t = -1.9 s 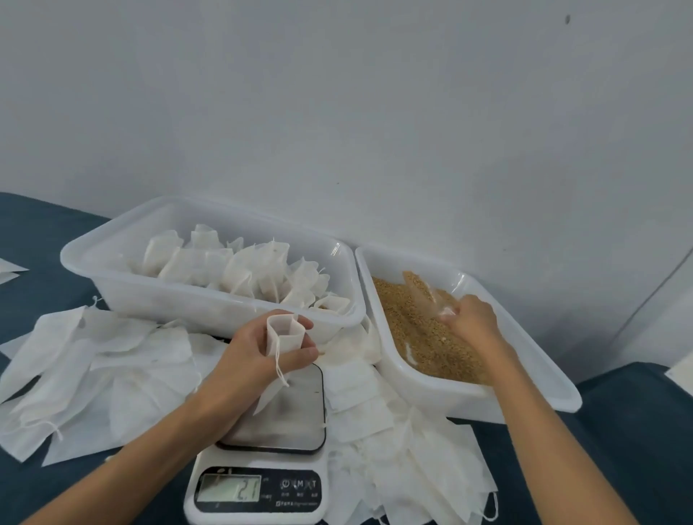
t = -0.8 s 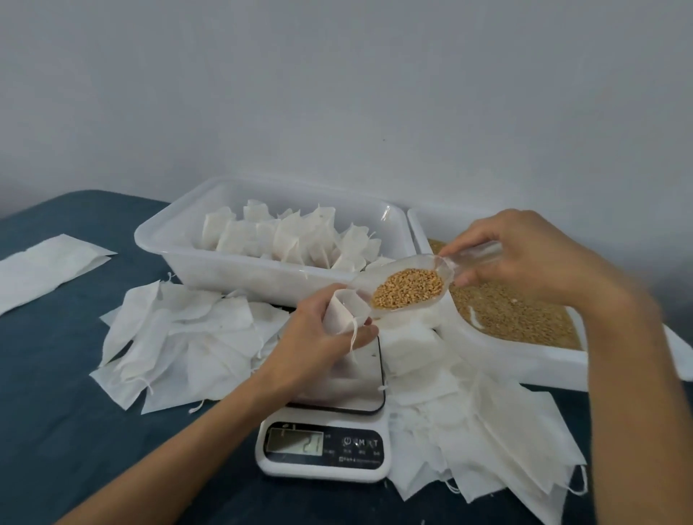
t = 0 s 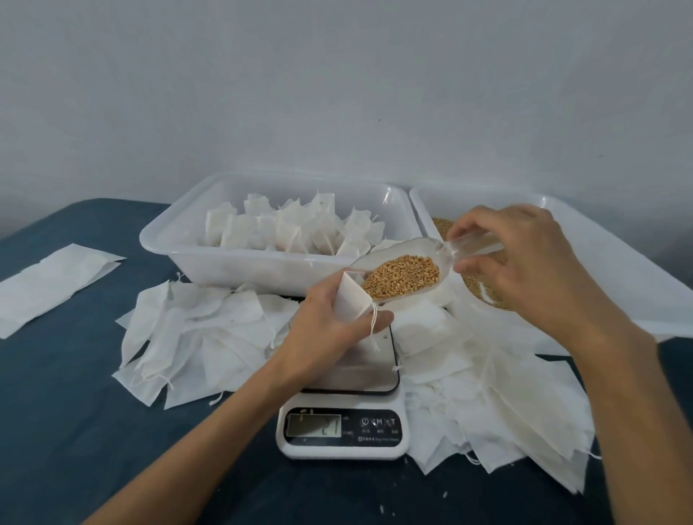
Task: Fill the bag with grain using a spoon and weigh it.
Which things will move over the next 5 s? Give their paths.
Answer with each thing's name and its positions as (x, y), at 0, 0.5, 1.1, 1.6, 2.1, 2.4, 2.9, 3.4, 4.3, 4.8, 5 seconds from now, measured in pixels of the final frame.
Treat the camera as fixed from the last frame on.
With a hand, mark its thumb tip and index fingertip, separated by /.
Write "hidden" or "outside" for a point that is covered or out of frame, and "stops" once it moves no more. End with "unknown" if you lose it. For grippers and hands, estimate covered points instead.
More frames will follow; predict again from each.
clear plastic scoop: (412, 270) (411, 256) (406, 259) (416, 255) (415, 258) (414, 259) (415, 256) (411, 256) (405, 257) (402, 259) (400, 258)
left hand: (391, 313)/(378, 280) (395, 311)/(383, 255) (383, 310)/(379, 270) (403, 304)/(389, 259) (402, 309)/(390, 282) (400, 310)/(389, 279) (399, 313)/(388, 280) (395, 312)/(386, 280) (388, 311)/(381, 282) (383, 308)/(380, 282) (383, 307)/(379, 282)
right hand: (453, 264)/(450, 237) (461, 242)/(454, 222) (463, 249)/(446, 234) (472, 229)/(460, 215) (465, 239)/(454, 220) (463, 239)/(451, 218) (462, 230)/(450, 209) (452, 228)/(439, 207) (444, 234)/(433, 211) (446, 245)/(435, 227) (443, 243)/(433, 223)

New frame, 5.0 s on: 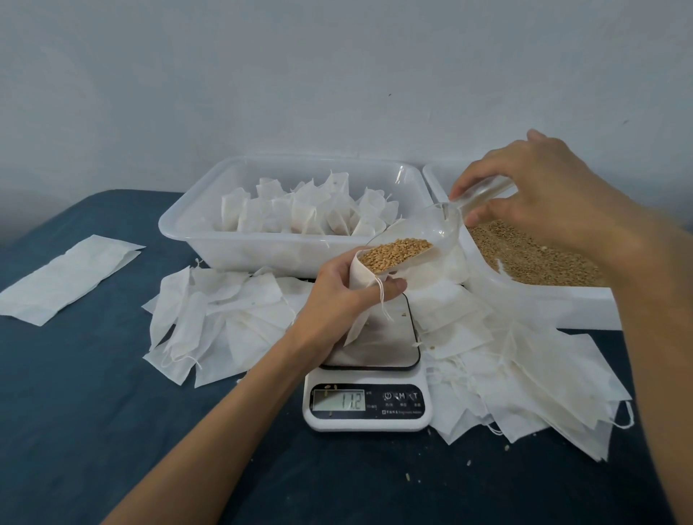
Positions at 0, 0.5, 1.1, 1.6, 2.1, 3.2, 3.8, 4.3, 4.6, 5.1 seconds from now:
right hand: (462, 218)/(451, 197) (463, 216)/(451, 193) (459, 215)/(449, 189) (457, 211)/(446, 183) (463, 221)/(451, 201) (464, 223)/(452, 201) (459, 216)/(448, 193) (459, 213)/(450, 187) (460, 223)/(450, 202) (464, 227)/(454, 206)

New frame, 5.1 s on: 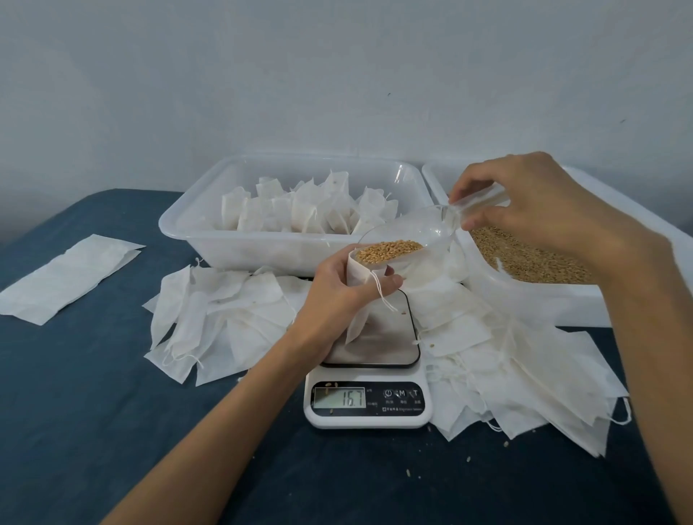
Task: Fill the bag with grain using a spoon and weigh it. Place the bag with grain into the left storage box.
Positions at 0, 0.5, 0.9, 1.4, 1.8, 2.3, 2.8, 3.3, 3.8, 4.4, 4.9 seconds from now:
clear plastic scoop: (416, 235) (524, 213) (516, 261) (540, 259) stops
white drawstring bag: (362, 290) (361, 290) (362, 291) (374, 286) (374, 175) (408, 203) stops
white drawstring bag: hidden hidden hidden hidden hidden hidden (447, 310) (388, 306) (361, 250) (382, 253) (385, 265)
left hand: (396, 282)/(391, 259) (395, 277)/(390, 251) (396, 275)/(389, 244) (374, 279)/(400, 258) (375, 145)/(401, 148) (401, 210)/(397, 213) (463, 319)/(452, 298) (402, 269)/(406, 275) (325, 261)/(331, 269) (343, 252)/(347, 257) (354, 262)/(357, 254)
right hand: (463, 226)/(453, 204) (558, 234)/(564, 219) (552, 272)/(560, 269) (436, 245)/(433, 253) (434, 264)/(427, 269) (469, 240)/(463, 249) (541, 213)/(527, 224) (523, 221)/(512, 230) (420, 280)/(414, 281) (399, 309)/(392, 310) (417, 280)/(412, 293)

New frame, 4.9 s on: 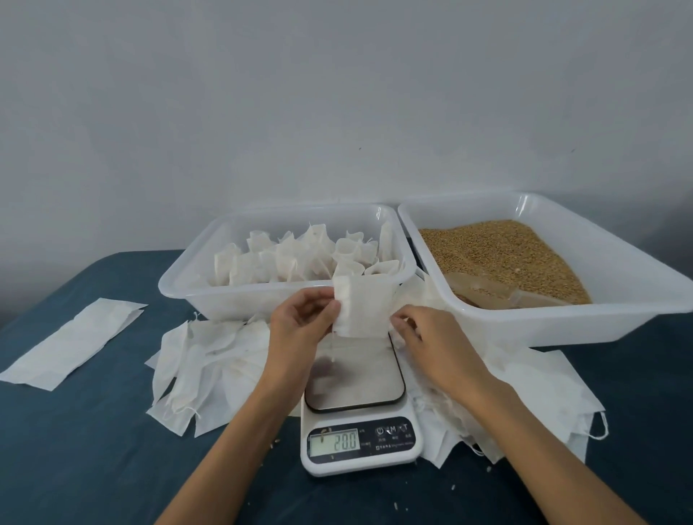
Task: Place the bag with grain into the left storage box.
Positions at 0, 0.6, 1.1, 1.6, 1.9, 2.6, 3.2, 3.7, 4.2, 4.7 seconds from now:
clear plastic scoop: (487, 292) (487, 292) (487, 292) (487, 292) (487, 292) (487, 292) (487, 292) (489, 289) (490, 287) (474, 265)
white drawstring bag: (364, 305) (373, 322) (372, 308) (377, 312) (373, 308) (367, 313) (367, 329) (361, 324) (342, 320) (345, 321)
left hand: (334, 305)/(337, 298) (376, 331)/(378, 326) (368, 316)/(367, 312) (357, 322)/(365, 312) (352, 315)/(355, 298) (340, 304)/(340, 290) (388, 344)/(377, 294) (380, 331)/(377, 312) (375, 315)/(368, 319) (374, 317)/(367, 319)
right hand: (395, 316)/(393, 328) (364, 331)/(370, 319) (381, 316)/(369, 316) (400, 309)/(405, 309) (398, 303)/(392, 301) (387, 315)/(404, 347) (364, 323)/(403, 349) (397, 244)/(384, 280) (530, 303)/(530, 299) (506, 261)/(512, 267)

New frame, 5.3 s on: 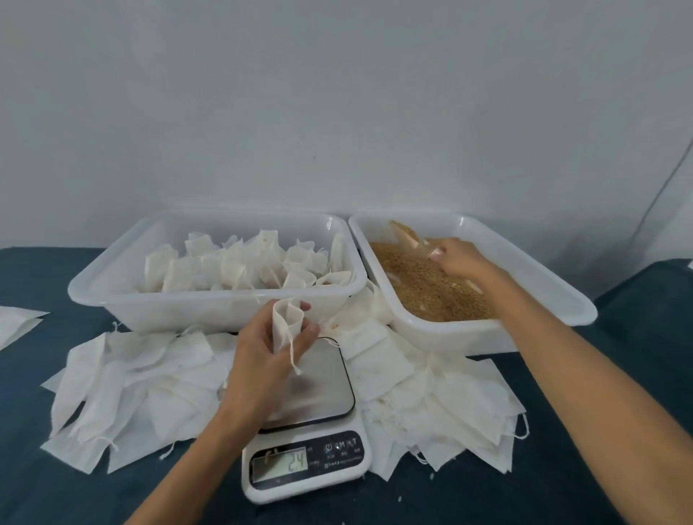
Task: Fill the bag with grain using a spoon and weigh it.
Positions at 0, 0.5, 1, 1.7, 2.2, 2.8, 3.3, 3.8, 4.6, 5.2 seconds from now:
clear plastic scoop: (417, 241) (385, 256) (352, 283) (362, 299) (349, 305) (357, 299) (356, 295) (352, 296) stops
white drawstring bag: (286, 328) (291, 330) (291, 328) (302, 344) (297, 344) (307, 343) (304, 340) (303, 340) stops
left hand: (317, 323)/(309, 308) (322, 327)/(313, 315) (322, 328)/(315, 310) (337, 339)/(327, 315) (329, 345)/(317, 308) (344, 345)/(325, 319) (346, 346)/(333, 311) (344, 347)/(331, 319) stops
right hand: (435, 254)/(437, 257) (413, 260)/(413, 257) (381, 276)/(368, 256) (393, 290)/(379, 267) (382, 296)/(366, 275) (389, 289)/(375, 269) (389, 277)/(375, 259) (384, 276)/(369, 259) stops

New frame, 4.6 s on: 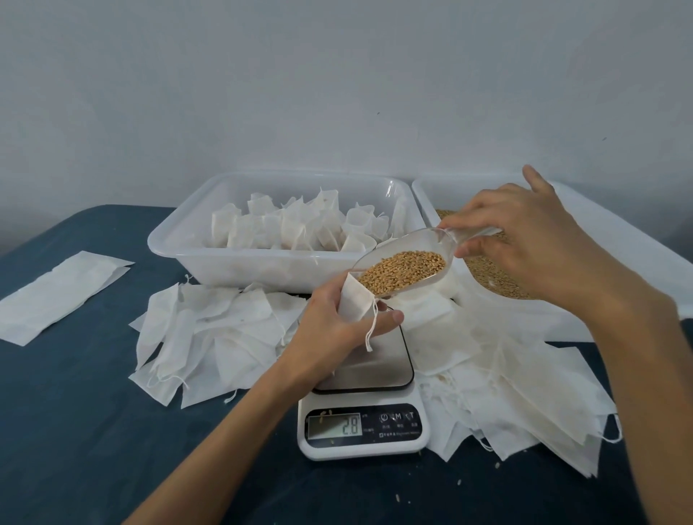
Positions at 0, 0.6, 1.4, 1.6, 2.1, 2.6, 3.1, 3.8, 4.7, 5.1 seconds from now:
clear plastic scoop: (412, 262) (413, 259) (413, 256) (412, 256) (417, 262) (413, 261) (410, 261) (409, 259) (413, 266) (491, 233)
white drawstring bag: (355, 303) (356, 303) (356, 306) (356, 307) (361, 318) (357, 316) stops
left hand: (401, 311)/(386, 283) (402, 312)/(389, 283) (400, 313)/(389, 285) (398, 312)/(388, 284) (404, 313)/(398, 287) (398, 312)/(389, 283) (397, 312)/(388, 282) (396, 311)/(387, 283) (390, 306)/(386, 290) (393, 309)/(381, 267)
right hand: (455, 243)/(437, 223) (459, 239)/(439, 220) (457, 236)/(437, 215) (456, 234)/(438, 215) (464, 237)/(445, 217) (456, 239)/(438, 220) (453, 239)/(437, 219) (454, 234)/(438, 215) (461, 265)/(448, 249) (522, 253)/(520, 241)

